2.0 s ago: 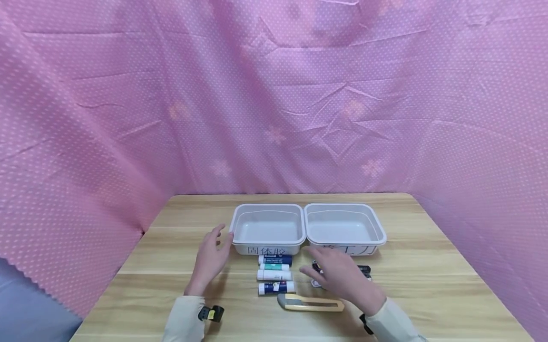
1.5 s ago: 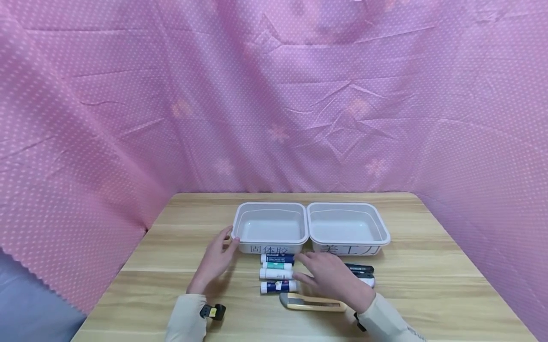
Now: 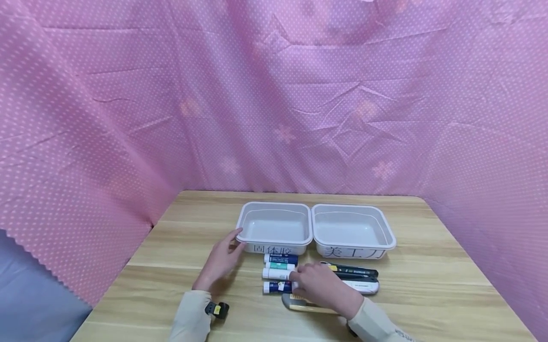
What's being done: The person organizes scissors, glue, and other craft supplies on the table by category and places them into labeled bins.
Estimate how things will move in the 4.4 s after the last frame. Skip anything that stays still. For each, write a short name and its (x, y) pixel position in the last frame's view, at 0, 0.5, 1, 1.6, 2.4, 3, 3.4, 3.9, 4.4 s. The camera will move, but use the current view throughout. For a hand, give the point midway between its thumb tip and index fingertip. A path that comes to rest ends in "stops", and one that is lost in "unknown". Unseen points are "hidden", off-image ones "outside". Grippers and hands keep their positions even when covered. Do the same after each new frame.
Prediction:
navy glue stick with white cartoon print: (280, 287) (280, 288) (283, 285) (284, 280) (281, 262) (282, 246) (286, 234) (292, 230) (293, 230)
right hand: (289, 288) (289, 288) (290, 284) (290, 277) (288, 259) (289, 246) (293, 236) (299, 232) (300, 233)

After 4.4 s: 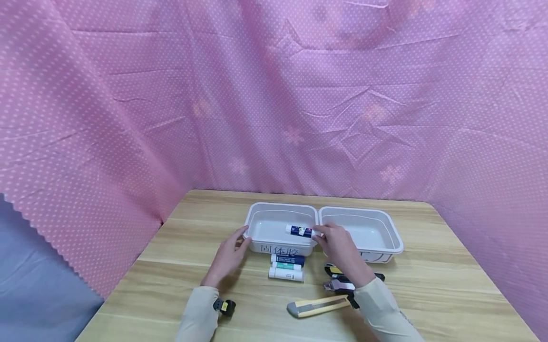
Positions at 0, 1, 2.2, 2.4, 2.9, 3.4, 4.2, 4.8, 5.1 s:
navy glue stick with white cartoon print: (301, 231) (301, 235) (291, 238) stops
right hand: (309, 234) (308, 236) (303, 237) (300, 241) (295, 258) (291, 266) (289, 275) stops

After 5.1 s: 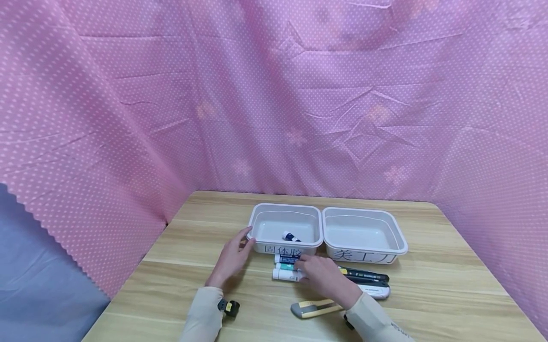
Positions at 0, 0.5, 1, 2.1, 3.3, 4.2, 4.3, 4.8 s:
white glue stick: (289, 276) (289, 277) (290, 277) (289, 273) (291, 257) (299, 241) (299, 240) (304, 235)
right hand: (293, 276) (292, 277) (294, 278) (294, 273) (296, 258) (306, 244) (307, 244) (311, 240)

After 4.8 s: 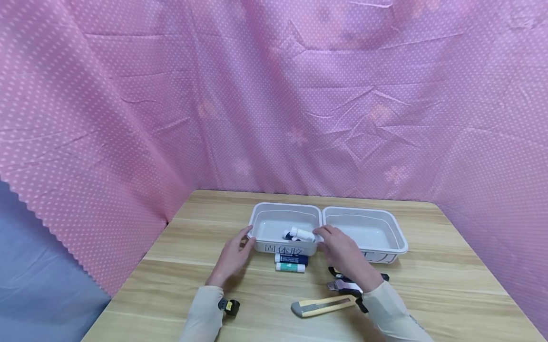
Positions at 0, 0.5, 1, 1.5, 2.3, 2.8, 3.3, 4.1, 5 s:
right hand: (312, 240) (313, 238) (313, 239) (312, 240) (312, 237) (303, 245) (297, 255) (295, 269) (291, 275)

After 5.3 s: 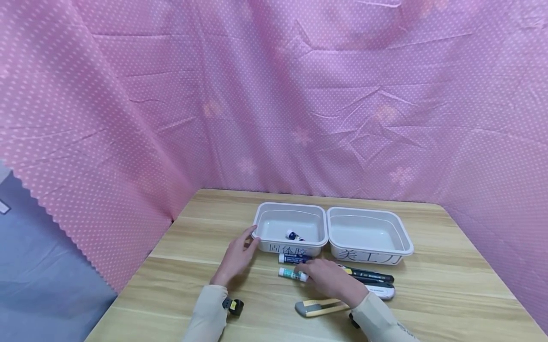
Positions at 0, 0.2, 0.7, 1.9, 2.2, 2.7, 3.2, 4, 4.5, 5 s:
green and white glue stick: (294, 275) (293, 275) (295, 276) (294, 261) (295, 257) (296, 250) (302, 243) (313, 236) (317, 235) (314, 239)
right hand: (295, 276) (295, 276) (296, 279) (296, 264) (298, 260) (300, 255) (306, 249) (317, 242) stops

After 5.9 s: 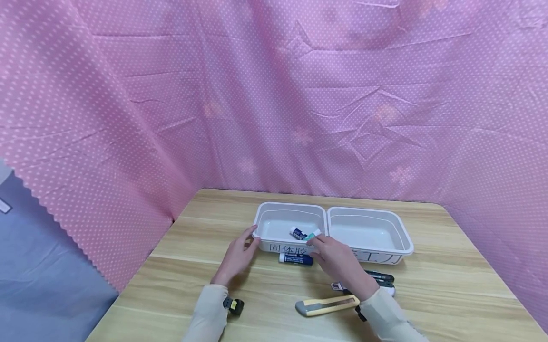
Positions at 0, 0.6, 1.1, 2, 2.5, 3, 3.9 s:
navy glue stick with white text: (295, 258) (296, 258) (295, 266) (292, 275) (292, 274) (292, 269) (300, 246)
right hand: (305, 252) (300, 264) (300, 267) (294, 277) (295, 277) (295, 272) (303, 249)

